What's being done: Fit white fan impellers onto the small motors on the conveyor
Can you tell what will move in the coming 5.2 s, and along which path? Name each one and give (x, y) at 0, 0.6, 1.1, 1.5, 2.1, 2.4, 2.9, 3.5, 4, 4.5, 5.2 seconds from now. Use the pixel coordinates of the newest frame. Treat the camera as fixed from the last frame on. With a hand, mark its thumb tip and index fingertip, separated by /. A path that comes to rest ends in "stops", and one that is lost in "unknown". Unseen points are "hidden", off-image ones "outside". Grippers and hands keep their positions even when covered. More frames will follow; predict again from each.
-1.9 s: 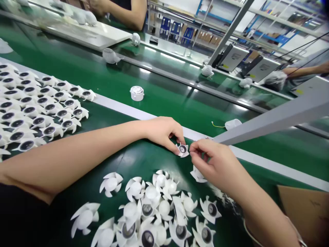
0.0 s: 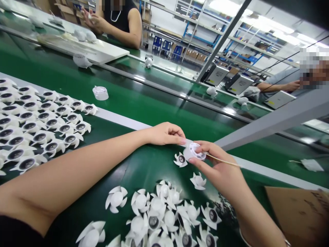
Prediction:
white fan impeller: (198, 181) (198, 181) (199, 178) (195, 162) (192, 162) (191, 163) (190, 163) (190, 164) (190, 163) (191, 163) hidden
small white motor with wire: (194, 152) (193, 162) (135, 99) stops
small white motor with wire: (312, 165) (312, 165) (312, 165) (312, 165) (312, 165) (312, 165) (312, 165) (312, 165) hidden hidden (195, 160)
left hand: (187, 144)/(184, 142) (188, 157)/(182, 150) (190, 181)/(199, 192) (195, 164)/(201, 164) (195, 173)/(197, 155) (191, 174)/(196, 160) (189, 170)/(194, 162) (189, 171)/(195, 160) (189, 173)/(195, 160) (191, 173)/(200, 153) (196, 158)/(192, 149)
right hand: (191, 158)/(195, 154) (186, 164)/(183, 159) (228, 176)/(231, 187) (228, 183)/(227, 189) unknown

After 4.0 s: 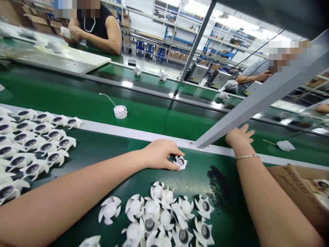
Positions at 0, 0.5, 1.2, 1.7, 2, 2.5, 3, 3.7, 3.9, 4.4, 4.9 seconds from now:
white fan impeller: (168, 197) (168, 197) (168, 197) (173, 193) (174, 185) (174, 181) (171, 173) (181, 156) (176, 170) (181, 183) (177, 168)
white fan impeller: (157, 191) (157, 191) (157, 191) (157, 191) (162, 189) (161, 180) stops
small white motor with wire: hidden hidden (178, 159) (104, 104) stops
left hand: (179, 172)/(184, 158) (180, 172)/(187, 151) (183, 156)/(180, 148) (173, 206)/(183, 193) (177, 193)/(179, 183) (174, 184)/(177, 181) (178, 185)/(176, 170) (181, 157)/(180, 154) (176, 153)/(179, 151) (176, 187)/(181, 180) (174, 172)/(178, 167)

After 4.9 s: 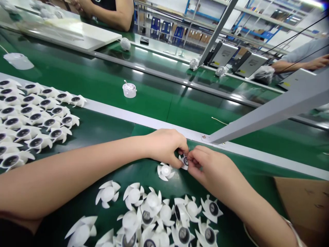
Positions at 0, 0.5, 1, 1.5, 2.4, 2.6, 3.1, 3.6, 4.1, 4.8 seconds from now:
white fan impeller: (166, 171) (166, 171) (166, 171) (166, 171) (166, 171) (166, 171) (166, 171) (174, 167) (189, 167) (186, 163)
small white motor with wire: outside outside (245, 132) (193, 124) (198, 161) (198, 163) (195, 164) (91, 84) stops
left hand: (181, 165)/(185, 160) (180, 164)/(187, 159) (179, 166)/(185, 157) (186, 171)/(186, 149) (187, 159)/(180, 149) (190, 160)/(181, 151) (180, 170)/(174, 156) (170, 174)/(181, 175) (186, 167)/(190, 170) (182, 173)/(193, 162)
right hand: (192, 162)/(192, 166) (199, 173)/(190, 176) (204, 122)/(198, 115) (193, 127)/(197, 122) (191, 164)/(193, 162) (191, 165)/(195, 164) (193, 162)/(192, 155) (228, 173)/(233, 183) (234, 179)/(225, 183) (204, 164)/(203, 170)

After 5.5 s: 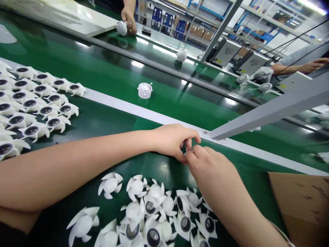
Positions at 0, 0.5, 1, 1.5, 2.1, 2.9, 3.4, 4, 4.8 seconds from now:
white fan impeller: (186, 155) (191, 156) (192, 153) (189, 149) hidden hidden hidden hidden hidden
white fan impeller: (156, 191) (156, 191) (156, 191) (156, 191) (156, 191) (165, 178) (181, 158) stops
small white motor with wire: (256, 128) hidden hidden hidden (190, 146) (59, 54) stops
left hand: (183, 160)/(199, 146) (187, 165)/(194, 148) (190, 159)/(191, 154) (189, 161)/(195, 142) (192, 146)/(186, 137) (163, 189)/(172, 182) (177, 166)/(184, 156) (177, 163)/(183, 153) (177, 162)/(183, 153)
right hand: (198, 162)/(188, 155) (230, 159)/(220, 154) (233, 120)/(229, 115) unknown

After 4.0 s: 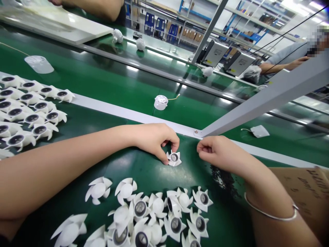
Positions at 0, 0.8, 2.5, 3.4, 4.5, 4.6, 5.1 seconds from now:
white fan impeller: (174, 158) (173, 158) (172, 155) (154, 151) hidden hidden hidden
white fan impeller: (126, 189) (126, 189) (126, 189) (126, 189) (125, 193) (126, 190) (163, 158)
small white motor with wire: (260, 131) (260, 131) hidden (163, 147) (95, 67) stops
left hand: (167, 164)/(173, 154) (167, 163)/(173, 154) (161, 166)/(177, 145) (146, 165)/(163, 146) (118, 200)/(144, 166) (118, 199)/(143, 167) (160, 160)/(165, 162)
right hand: (204, 155)/(204, 158) (178, 158)/(179, 160) unknown

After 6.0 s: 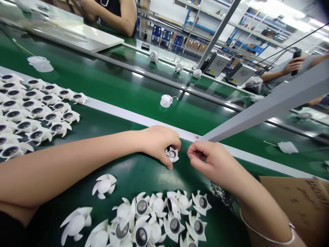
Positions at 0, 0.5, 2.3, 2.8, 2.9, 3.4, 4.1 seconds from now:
white fan impeller: (172, 154) (171, 153) (174, 152) (173, 151) (172, 151) (171, 147) hidden
small white motor with wire: (287, 147) (287, 147) (254, 134) (220, 151) (203, 164) (185, 153) (172, 143)
left hand: (172, 169)/(179, 150) (171, 168)/(172, 151) (173, 168)/(175, 151) (173, 167)/(176, 150) (173, 167)/(176, 149) (174, 163)/(182, 142) (171, 145)/(170, 137)
right hand: (193, 157)/(192, 161) (176, 156)/(175, 156) (235, 133)/(232, 133) (229, 140)/(225, 129) (213, 140)/(204, 135) (188, 162)/(191, 158) (175, 151)/(170, 149)

